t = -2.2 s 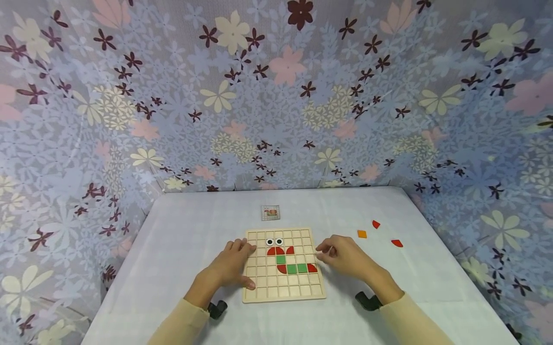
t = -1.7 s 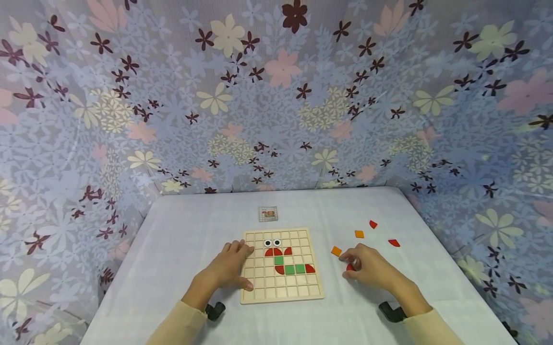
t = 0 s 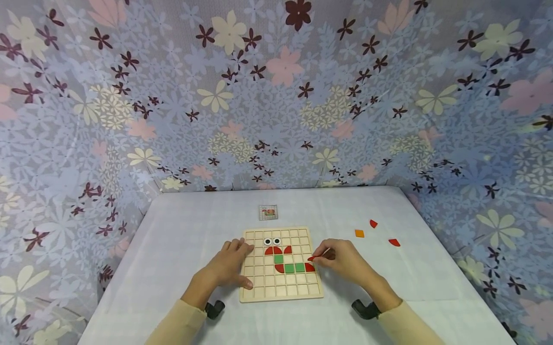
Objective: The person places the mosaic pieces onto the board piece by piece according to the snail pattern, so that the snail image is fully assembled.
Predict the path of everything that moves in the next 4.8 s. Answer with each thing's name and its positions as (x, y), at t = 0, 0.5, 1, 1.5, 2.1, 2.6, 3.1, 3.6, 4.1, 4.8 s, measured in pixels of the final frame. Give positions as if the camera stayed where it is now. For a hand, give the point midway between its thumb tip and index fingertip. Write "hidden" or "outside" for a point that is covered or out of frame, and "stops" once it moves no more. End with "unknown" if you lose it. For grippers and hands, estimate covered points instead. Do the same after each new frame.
red quarter-circle mosaic piece: (312, 259) (294, 259) (288, 259) stops
right hand: (320, 259) (302, 259) (296, 260) (295, 259) (295, 258) (294, 259) (300, 255) (319, 249) (335, 248) (339, 250)

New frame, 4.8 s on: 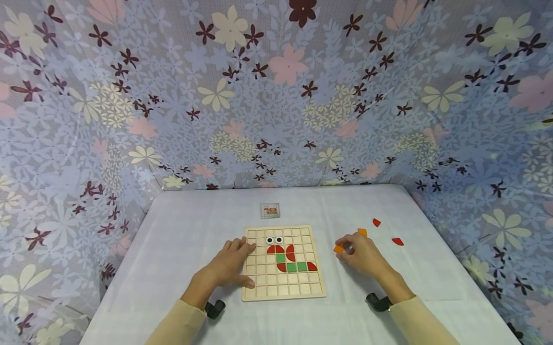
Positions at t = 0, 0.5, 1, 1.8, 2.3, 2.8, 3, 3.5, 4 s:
orange square mosaic piece: (339, 249) (338, 249) (331, 247) (308, 247) (302, 250) stops
right hand: (342, 250) (342, 249) (334, 247) (313, 247) (308, 249) stops

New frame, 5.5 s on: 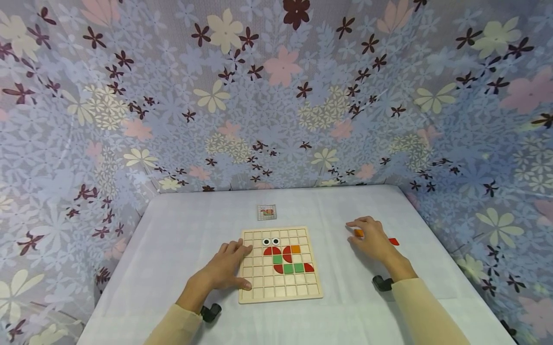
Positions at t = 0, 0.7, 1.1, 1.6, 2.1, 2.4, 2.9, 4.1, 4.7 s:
orange square mosaic piece: (359, 233) (357, 234) (356, 236) (353, 237) (351, 239) (348, 241) (341, 244) (312, 257) (302, 259)
right hand: (353, 231) (358, 235) (358, 235) (357, 237) (354, 238) (351, 240) (344, 243) (317, 256) (308, 259)

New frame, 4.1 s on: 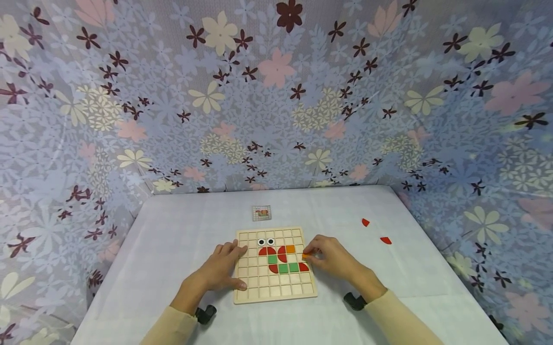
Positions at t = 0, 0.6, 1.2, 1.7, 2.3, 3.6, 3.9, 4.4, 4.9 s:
orange square mosaic piece: (307, 256) (297, 259) (295, 259) stops
right hand: (311, 256) (303, 258) (302, 259) (299, 258) (297, 258) (351, 222) (364, 219) (365, 226) (363, 229)

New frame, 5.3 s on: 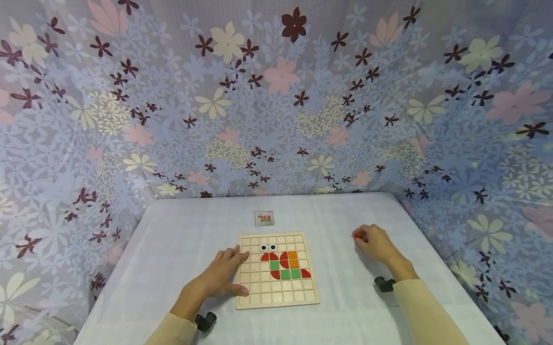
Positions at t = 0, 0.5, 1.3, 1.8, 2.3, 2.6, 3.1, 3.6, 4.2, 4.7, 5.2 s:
red quarter-circle mosaic piece: (357, 235) (349, 234) (329, 241) (316, 245) (304, 251) stops
right hand: (361, 237) (350, 237) (330, 244) (317, 245) (308, 249) (305, 249) (307, 250) (307, 253) (312, 250) (330, 246) (353, 241)

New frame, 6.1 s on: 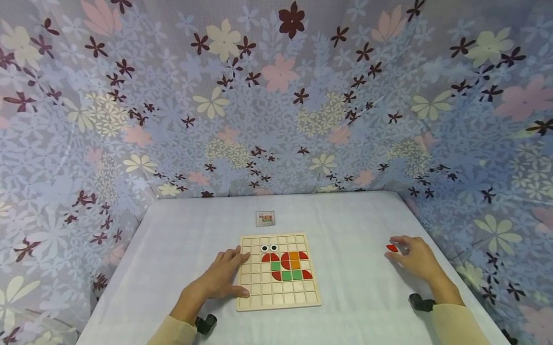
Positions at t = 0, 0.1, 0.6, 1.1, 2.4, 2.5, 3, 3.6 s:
red quarter-circle mosaic piece: (392, 248) (392, 248) (391, 248) (389, 249) (345, 247) (341, 247) (325, 252) (311, 261)
right hand: (394, 245) (395, 247) (394, 248) (392, 249) (351, 246) (348, 247) (332, 253) (320, 259)

